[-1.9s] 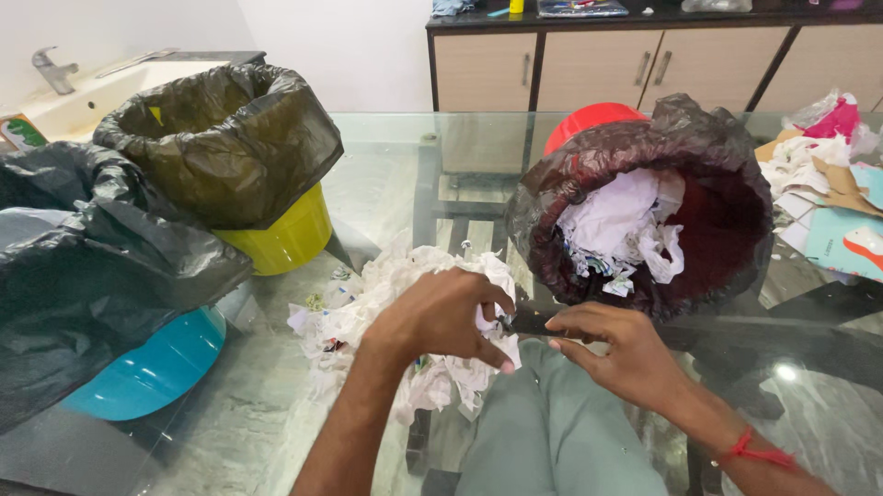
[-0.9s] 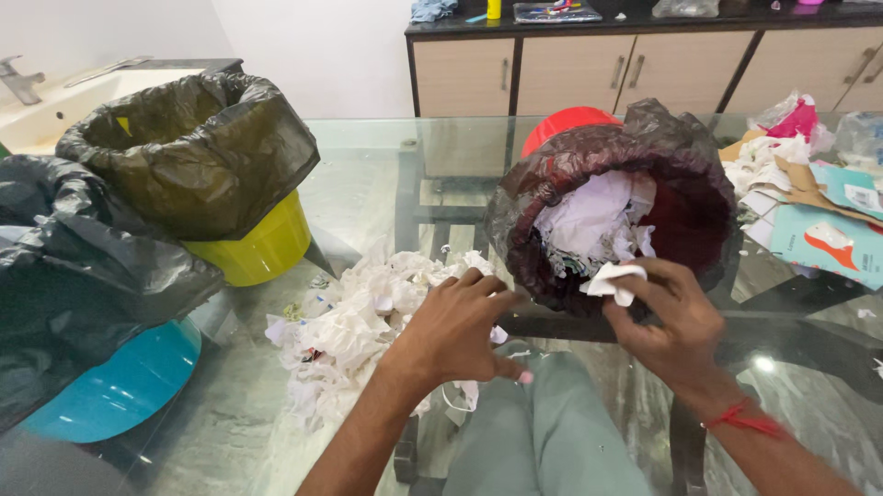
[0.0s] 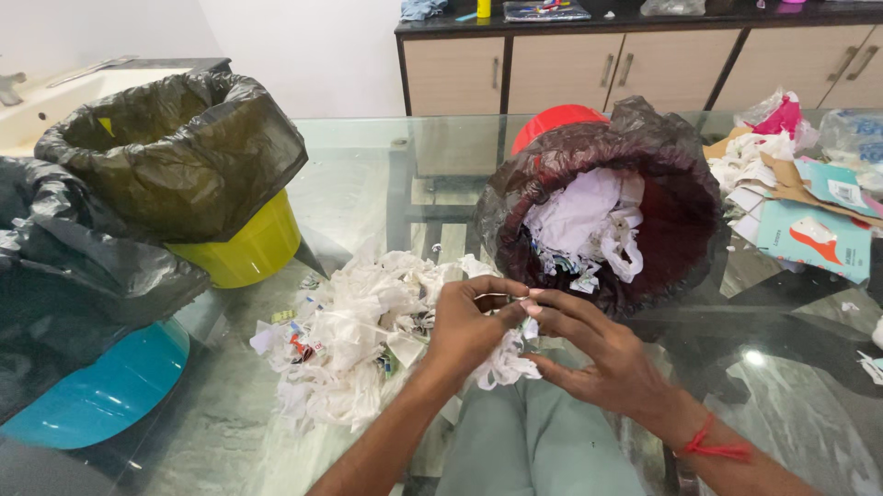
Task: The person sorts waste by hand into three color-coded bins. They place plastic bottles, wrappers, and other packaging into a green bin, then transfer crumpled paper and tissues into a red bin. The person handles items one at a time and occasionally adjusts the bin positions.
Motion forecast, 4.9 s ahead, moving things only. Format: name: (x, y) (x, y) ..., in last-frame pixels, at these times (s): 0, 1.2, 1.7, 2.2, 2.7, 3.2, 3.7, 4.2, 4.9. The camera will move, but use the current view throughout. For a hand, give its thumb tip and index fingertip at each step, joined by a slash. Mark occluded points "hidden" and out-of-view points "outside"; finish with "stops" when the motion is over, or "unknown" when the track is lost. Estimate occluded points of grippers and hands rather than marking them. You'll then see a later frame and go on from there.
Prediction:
shredded white tissue with string: (506, 360) (557, 357) (523, 363) (530, 352) (539, 362) (540, 356) (606, 296) (554, 306) (564, 326)
left hand: (529, 302)/(525, 293) (543, 345)/(544, 327) (510, 342)/(502, 330) (513, 328)/(524, 308) (497, 355)/(531, 342) (499, 358)/(508, 330) (544, 333)/(548, 301) (551, 313)/(548, 288) (559, 344)/(535, 278)
right hand: (531, 361)/(535, 309) (624, 289)/(617, 284) (635, 336)/(630, 335) (589, 319)/(588, 296) (584, 320)/(586, 311) (566, 360)/(551, 340) (640, 298)/(627, 274) (577, 326)/(570, 312) (581, 342)/(565, 316)

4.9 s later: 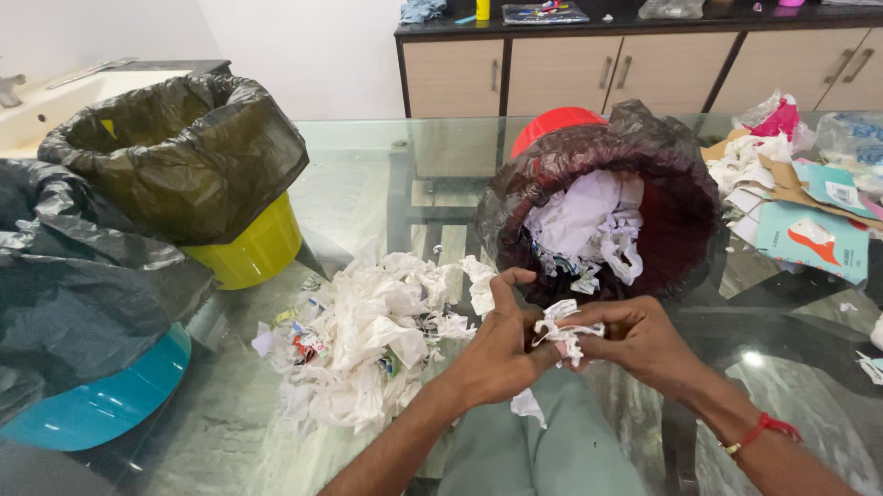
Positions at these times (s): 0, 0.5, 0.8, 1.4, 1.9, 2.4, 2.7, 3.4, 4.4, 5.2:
shredded white tissue with string: (563, 331) (659, 239) (603, 198) hidden hidden hidden hidden hidden hidden hidden
twisted white tissue strip: (479, 284) (479, 284) (479, 284) (479, 284) (484, 281) (515, 341) (514, 349) (498, 328) (512, 347) (521, 307)
torn white paper scrap: (527, 405) (527, 405) (527, 405) (527, 405) (527, 405) (527, 405) (527, 405) (522, 387) hidden hidden
left hand: (558, 349)/(533, 282) (539, 330)/(540, 325) (543, 335)/(544, 327) (527, 350)/(508, 335) (528, 329)/(503, 292) (533, 350)/(510, 310) (510, 353)/(516, 332) (490, 316)/(497, 308) (504, 356)/(511, 343) (528, 319)/(535, 294)
right hand: (579, 346)/(563, 320) (662, 258)/(665, 237) (560, 242)/(554, 191) (563, 328)/(565, 312) (566, 348)/(557, 328) (557, 374)/(541, 350) (542, 389)/(529, 356) (515, 405)/(502, 363) (563, 366)/(551, 355) (577, 283)/(574, 261)

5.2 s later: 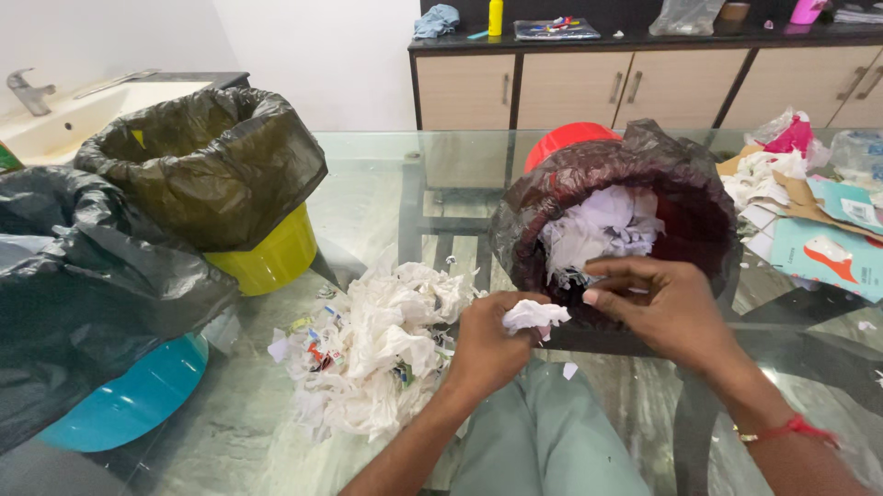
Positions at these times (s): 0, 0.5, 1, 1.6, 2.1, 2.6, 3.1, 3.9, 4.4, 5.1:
twisted white tissue strip: (534, 317) (549, 334) (630, 278) (588, 295) (596, 260) (580, 250) hidden hidden hidden hidden
crumpled white tissue wad: hidden hidden hidden hidden hidden hidden (411, 289) (414, 287) (498, 303) (555, 316)
left hand: (539, 329)/(546, 304) (546, 345)/(561, 300) (576, 385)/(577, 342) (524, 348)/(536, 341) (542, 329)/(543, 324) (543, 324)/(544, 315) (551, 330)/(545, 295) (392, 314)/(389, 277) (480, 264)/(475, 252) (540, 319)/(539, 295)
right hand: (588, 294)/(585, 272) (559, 318)/(540, 313) (628, 275)/(637, 229) (604, 321)/(616, 290) (592, 270)/(593, 251) (593, 256)/(569, 238) (561, 339)/(550, 331) (604, 303)/(604, 272) (553, 338)/(557, 274) (568, 311)/(553, 295)

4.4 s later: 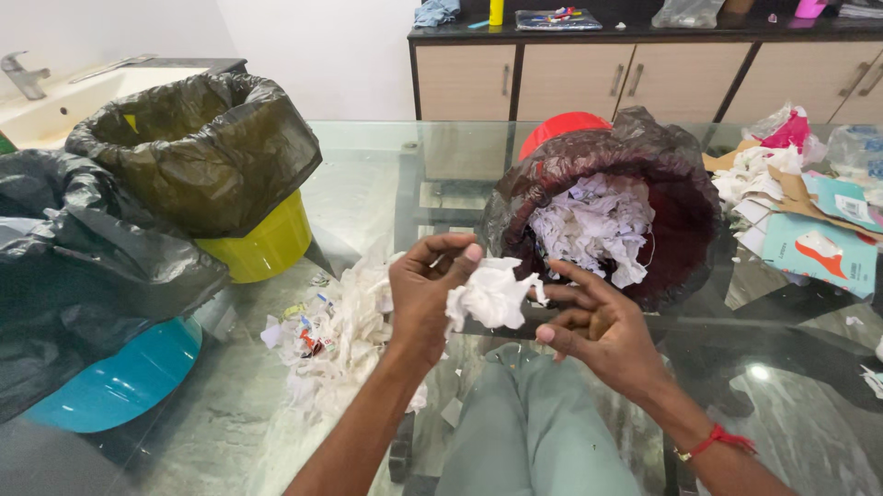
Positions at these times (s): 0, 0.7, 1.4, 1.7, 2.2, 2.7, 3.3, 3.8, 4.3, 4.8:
crumpled white tissue wad: (493, 292) (549, 306) (535, 334) (578, 399) (647, 222) stops
thin white paper scrap: hidden hidden hidden hidden hidden (374, 253) (527, 322) (562, 324) (571, 323) hidden
large crumpled white tissue: hidden hidden hidden hidden (413, 280) (413, 280) (413, 280) (413, 280) (436, 258) (550, 339)
left hand: (475, 253)/(471, 241) (534, 309)/(534, 285) (531, 313)/(520, 294) (509, 284)/(499, 266) (404, 277)/(389, 248) (402, 252)/(402, 236) (522, 321)/(520, 290) (443, 286)/(412, 256) (401, 232)/(402, 228) (524, 310)/(530, 300)
right hand: (546, 327)/(552, 265) (562, 301)/(548, 286) (538, 345)/(531, 319) (575, 398)/(575, 384) (605, 274)/(606, 262) (600, 280)/(601, 274) (543, 322)/(527, 284) (556, 314)/(547, 305) (563, 305)/(556, 295) (554, 308)/(530, 283)

